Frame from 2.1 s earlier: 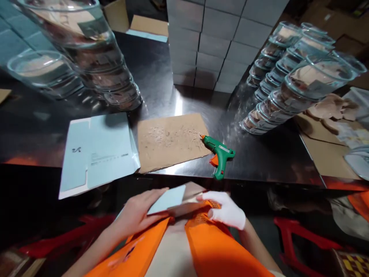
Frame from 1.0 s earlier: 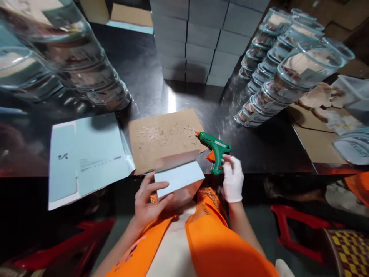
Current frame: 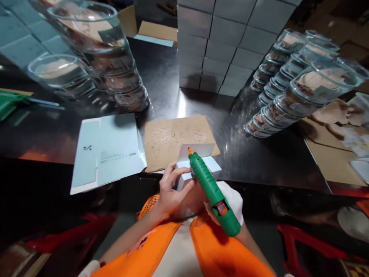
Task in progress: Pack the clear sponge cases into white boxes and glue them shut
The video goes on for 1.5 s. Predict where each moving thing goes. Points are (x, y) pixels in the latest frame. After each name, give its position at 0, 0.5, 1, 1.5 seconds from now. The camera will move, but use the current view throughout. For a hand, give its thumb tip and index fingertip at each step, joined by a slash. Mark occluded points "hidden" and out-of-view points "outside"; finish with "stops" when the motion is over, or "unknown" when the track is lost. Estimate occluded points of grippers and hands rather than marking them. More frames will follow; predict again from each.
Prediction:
green hot glue gun: (212, 189) (230, 173) (228, 164) (226, 153)
white cardboard box: (193, 181) (191, 183) (189, 186) (194, 193)
left hand: (192, 179)/(189, 173) (184, 181)/(180, 174) (177, 181)/(174, 175) (179, 185)/(169, 169)
right hand: (203, 198)/(206, 193) (219, 184)/(222, 186) unknown

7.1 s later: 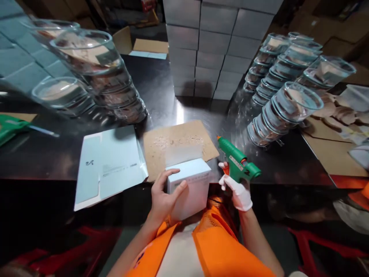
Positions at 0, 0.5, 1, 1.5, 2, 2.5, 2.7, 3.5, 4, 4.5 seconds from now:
green hot glue gun: (236, 160) (201, 188) (231, 173) (223, 157) (226, 156) stops
white cardboard box: (189, 187) (190, 189) (191, 188) (193, 191) (194, 194) (195, 196) (192, 185) (227, 119) stops
white cardboard box: (110, 165) (110, 165) (110, 165) (110, 165) (110, 165) (110, 165) (110, 165) (110, 165) (90, 160) (182, 186)
left hand: (183, 180)/(178, 173) (187, 183)/(186, 176) (186, 182)/(181, 175) (184, 183)/(179, 176) (182, 177)/(169, 162) (189, 179)/(184, 179) (182, 173)/(175, 173) (121, 165)/(115, 155) (85, 161)/(64, 163) (157, 195)/(160, 192)
right hand: (223, 176)/(222, 173) (199, 197)/(201, 194) (223, 182)/(225, 183) (228, 156)/(228, 159) (217, 185)/(203, 171) (209, 181)/(198, 172) (223, 189)/(228, 152) (237, 116)/(237, 120) (230, 153)/(230, 141) (210, 171)/(206, 167)

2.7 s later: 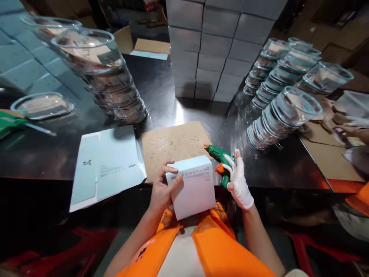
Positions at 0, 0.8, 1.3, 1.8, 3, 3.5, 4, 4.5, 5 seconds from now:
green hot glue gun: (221, 157) (221, 157) (221, 157) (221, 157) (221, 157) (221, 157) (221, 157) (225, 159) (240, 155)
white cardboard box: (192, 187) (227, 121) stops
white cardboard box: (107, 165) (107, 165) (89, 160) (181, 189) (183, 211) (190, 185) (194, 192) (187, 190) (192, 192)
left hand: (182, 175)/(175, 175) (120, 166)/(114, 155) (84, 161)/(61, 163) (156, 196)/(159, 193) (175, 230)/(179, 195) unknown
right hand: (223, 192)/(228, 155) (237, 119)/(237, 122) (230, 155)/(230, 143) (210, 174)/(206, 170) (189, 224)/(189, 233) (205, 192)/(219, 163) (212, 181)/(217, 170) (227, 168)/(231, 170) (226, 171)/(232, 171)

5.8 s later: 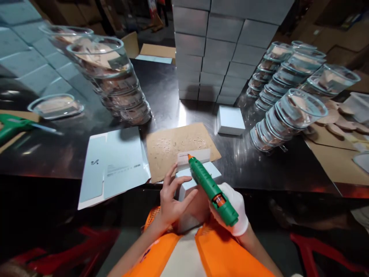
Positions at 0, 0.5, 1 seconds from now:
green hot glue gun: (212, 190) (233, 162) (222, 155)
white cardboard box: (195, 191) (194, 196) (198, 200)
left hand: (192, 186)/(189, 180) (184, 189)/(180, 182) (185, 194)/(181, 185)
right hand: (212, 195)/(212, 197) (225, 170)/(221, 171) (216, 168)/(213, 163)

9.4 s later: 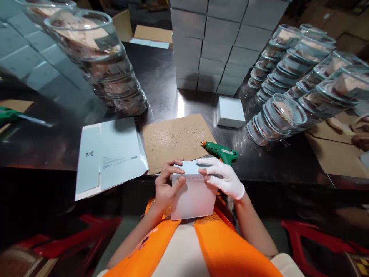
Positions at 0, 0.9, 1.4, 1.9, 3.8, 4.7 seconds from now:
green hot glue gun: (221, 152) (221, 152) (221, 152) (221, 152) (221, 152) (234, 149)
white cardboard box: (194, 192) (238, 97) (238, 101) stops
white cardboard box: (110, 156) (110, 156) (115, 152) (170, 164) (196, 180) (185, 187)
left hand: (184, 176)/(182, 175) (148, 166)/(152, 158) (94, 146)/(74, 154) (145, 159)/(142, 156) (179, 197)/(177, 185) (176, 182)/(171, 175)
right hand: (205, 179)/(197, 174) (247, 98)/(246, 96) (245, 108)/(249, 103) (220, 168)/(220, 154) (214, 175)/(212, 162) (225, 164)/(231, 162)

